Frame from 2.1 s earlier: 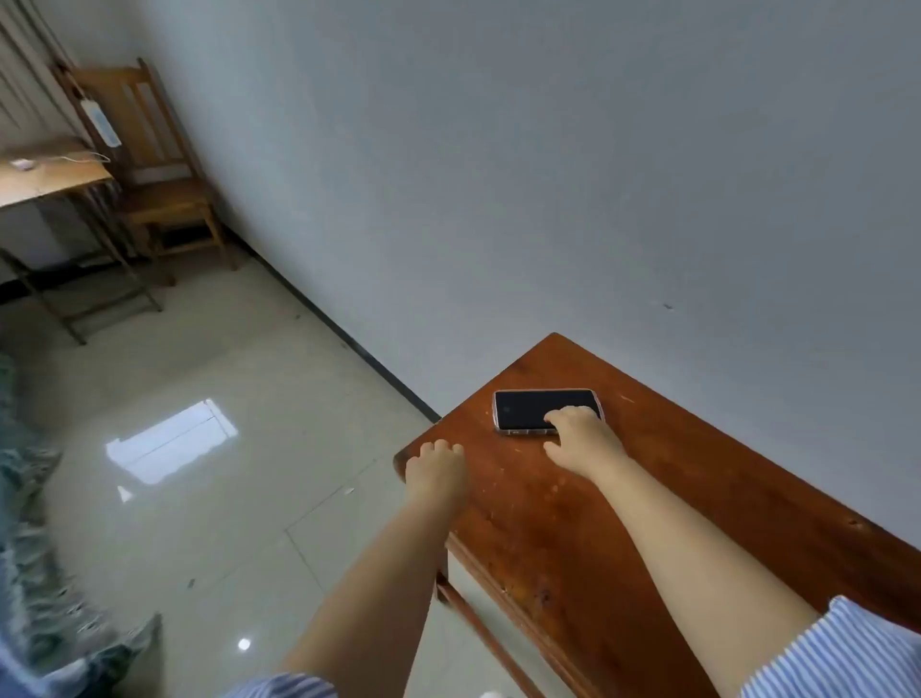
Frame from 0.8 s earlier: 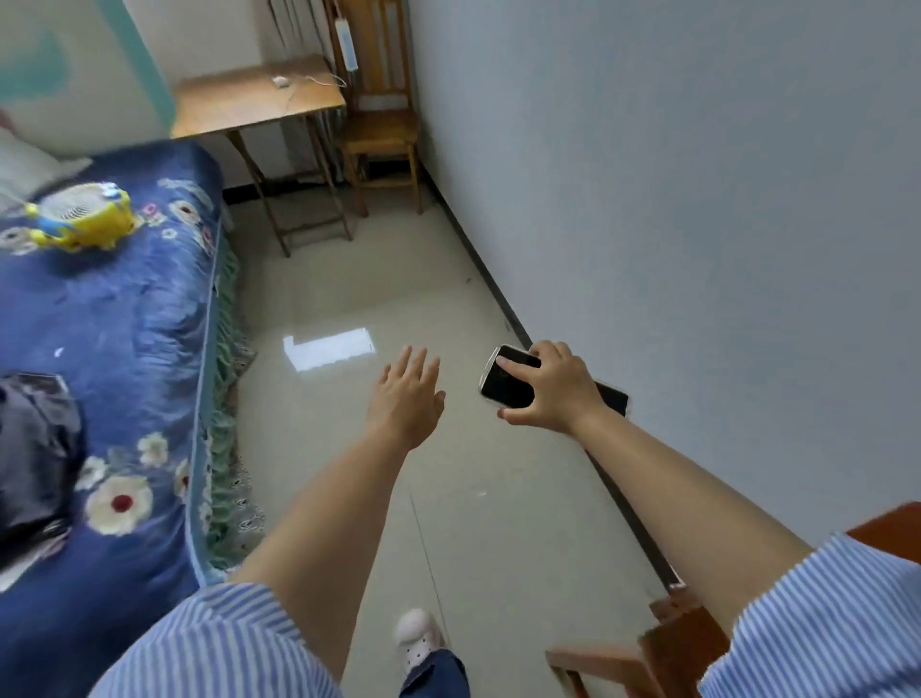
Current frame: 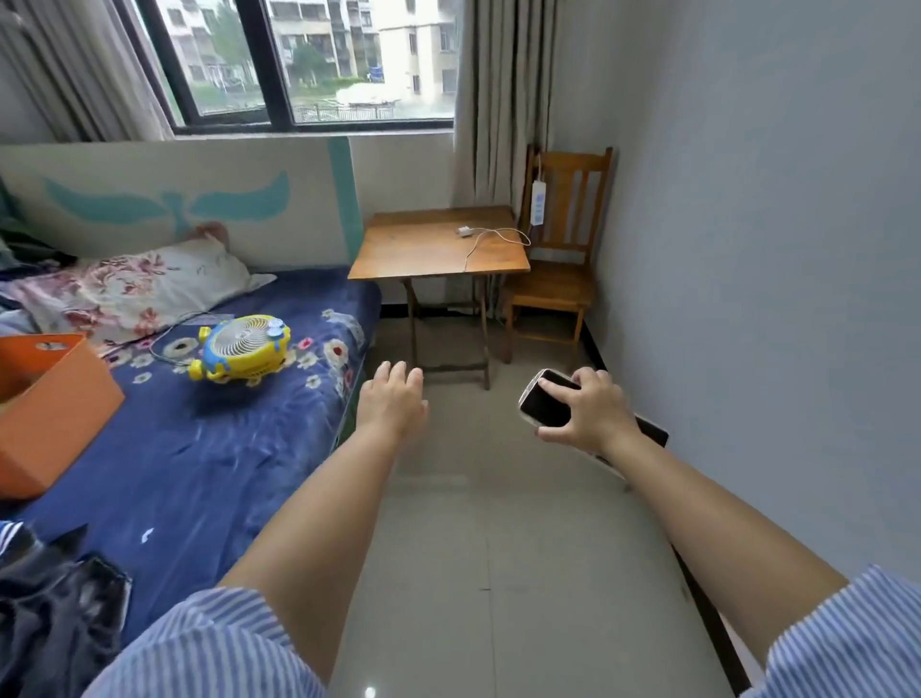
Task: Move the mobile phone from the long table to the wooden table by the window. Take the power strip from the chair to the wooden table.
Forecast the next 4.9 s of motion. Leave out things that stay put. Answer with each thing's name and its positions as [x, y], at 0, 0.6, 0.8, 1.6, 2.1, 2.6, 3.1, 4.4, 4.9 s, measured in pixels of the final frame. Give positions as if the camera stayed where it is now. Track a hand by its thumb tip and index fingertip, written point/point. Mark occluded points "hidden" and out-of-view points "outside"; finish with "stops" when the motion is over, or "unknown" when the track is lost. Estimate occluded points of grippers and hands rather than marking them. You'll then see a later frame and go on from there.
black mobile phone: [590, 419] [491, 242] [482, 228] [447, 220] [431, 243] [414, 246] [411, 243] [427, 237] [427, 237]
left hand: [422, 398]/[415, 365] [399, 244]/[395, 239] [406, 233]/[402, 229] [398, 227]/[397, 228] [395, 252]/[388, 250] [390, 260]/[384, 256] [391, 251]/[387, 247] [538, 179]/[534, 181] [538, 166]/[542, 169]
right hand: [534, 429]/[541, 379] [462, 251]/[470, 229] [458, 237]/[464, 219] [431, 229]/[430, 220] [418, 251]/[413, 243] [401, 253]/[396, 246] [408, 246]/[406, 241] [572, 169]/[572, 169] [566, 160]/[561, 157]

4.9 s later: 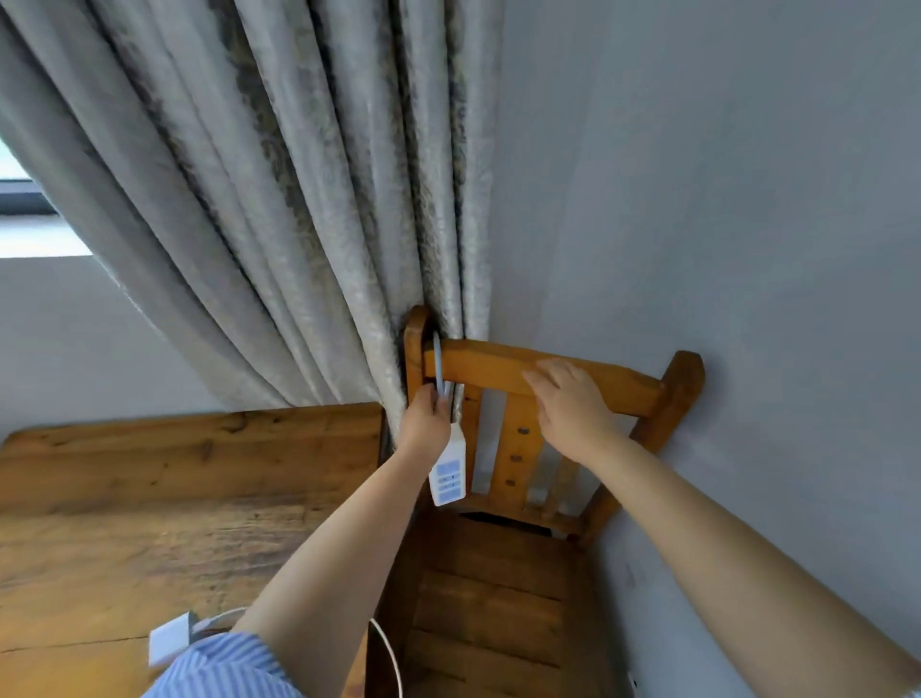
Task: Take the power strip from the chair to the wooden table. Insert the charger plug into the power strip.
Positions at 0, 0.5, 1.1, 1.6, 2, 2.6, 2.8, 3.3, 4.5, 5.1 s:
white power strip: [449, 463] [394, 459] [289, 554] outside [27, 672] [108, 537] [136, 534] [144, 534] [117, 547] [117, 547]
white charger plug: [171, 639] [171, 639] [171, 639] [171, 639] [171, 639] [171, 639] [171, 639] [171, 639] [123, 624] [93, 537]
white charging cable: [389, 648] [389, 648] [389, 648] [389, 648] [389, 648] [389, 648] [389, 648] [389, 648] [270, 632] [228, 560]
left hand: [441, 392]/[455, 394] [405, 315]/[415, 335] [313, 388]/[322, 412] [62, 590]/[91, 598] outside [142, 536]/[176, 509] [196, 534]/[220, 509] [215, 536]/[237, 511] outside outside
right hand: [539, 395]/[521, 367] [520, 382]/[489, 334] [472, 393]/[475, 345] [162, 558]/[173, 565] outside/[10, 616] [237, 535]/[247, 525] [275, 529]/[284, 518] [297, 535]/[301, 519] [111, 654]/[130, 604] [96, 559]/[112, 527]

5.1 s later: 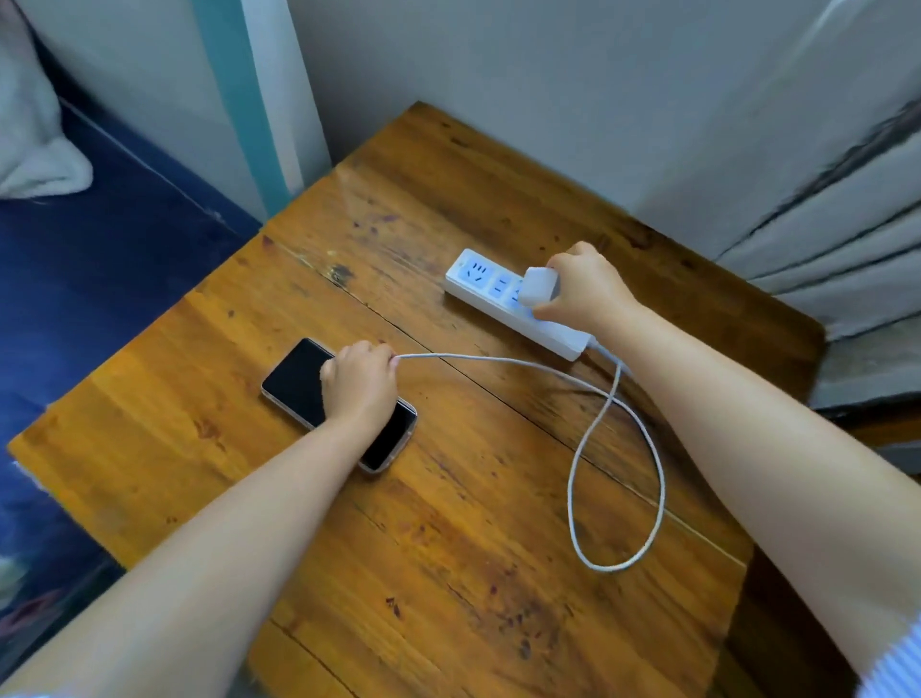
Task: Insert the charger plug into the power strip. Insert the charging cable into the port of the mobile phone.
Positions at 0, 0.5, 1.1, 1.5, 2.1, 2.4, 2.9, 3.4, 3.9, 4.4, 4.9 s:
black mobile phone: [338, 404] [338, 404] [338, 404] [338, 404] [338, 404] [338, 404] [338, 404] [336, 411] [335, 411] [362, 384] [345, 403]
white charger plug: [540, 286] [523, 283] [515, 289] [513, 293] [518, 288] stops
white charging cable: [604, 396] [582, 379] [567, 371] [557, 367] [541, 374] [534, 390] [554, 467] [619, 507] [624, 501] [602, 493] [600, 498]
left hand: [388, 349]/[385, 351] [383, 362]/[383, 362] [384, 364]/[381, 362] [383, 365]/[381, 361] [358, 372]/[367, 367] [324, 406]/[338, 408] [362, 486]/[376, 485] [337, 444]/[368, 369] [364, 462]/[411, 438] [366, 310]/[323, 303] [339, 389]/[269, 364]
right hand: [526, 311]/[545, 285] [513, 291]/[534, 289] [504, 299]/[513, 279] [500, 293]/[511, 279] [470, 284]/[482, 263] [433, 396]/[431, 402] [434, 497]/[414, 456] [517, 488]/[485, 460] [505, 453]/[487, 443] [482, 435]/[468, 418] [474, 454]/[466, 426]

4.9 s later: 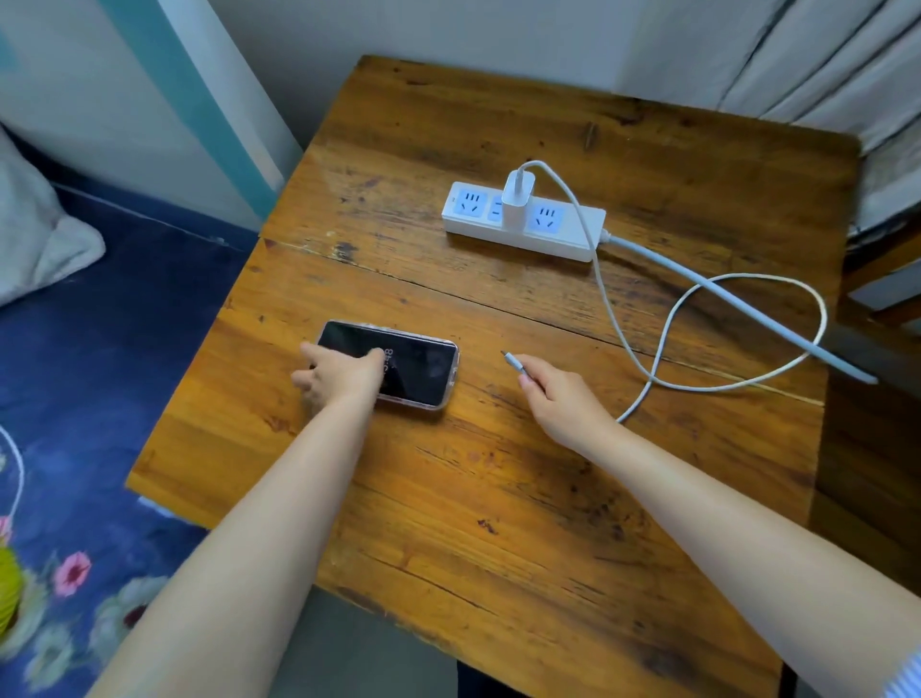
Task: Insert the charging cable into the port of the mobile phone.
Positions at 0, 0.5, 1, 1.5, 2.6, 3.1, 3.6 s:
black mobile phone: [386, 364] [383, 365] [381, 354] [386, 368] [386, 377] [404, 332] [393, 310]
white charging cable: [652, 379] [655, 369] [625, 335] [621, 341] [621, 355] [634, 359] [629, 349]
left hand: [377, 354]/[308, 350] [411, 401]/[435, 319] [398, 402]/[409, 305] [402, 417]/[423, 317] [408, 413]/[432, 327] [410, 369]/[459, 302] [415, 356]/[437, 288]
right hand: [517, 372]/[503, 351] [495, 378]/[490, 366] [450, 342]/[444, 329] [449, 357]/[449, 354] [460, 392]/[457, 387] [486, 362]/[490, 366] [486, 354]/[483, 341]

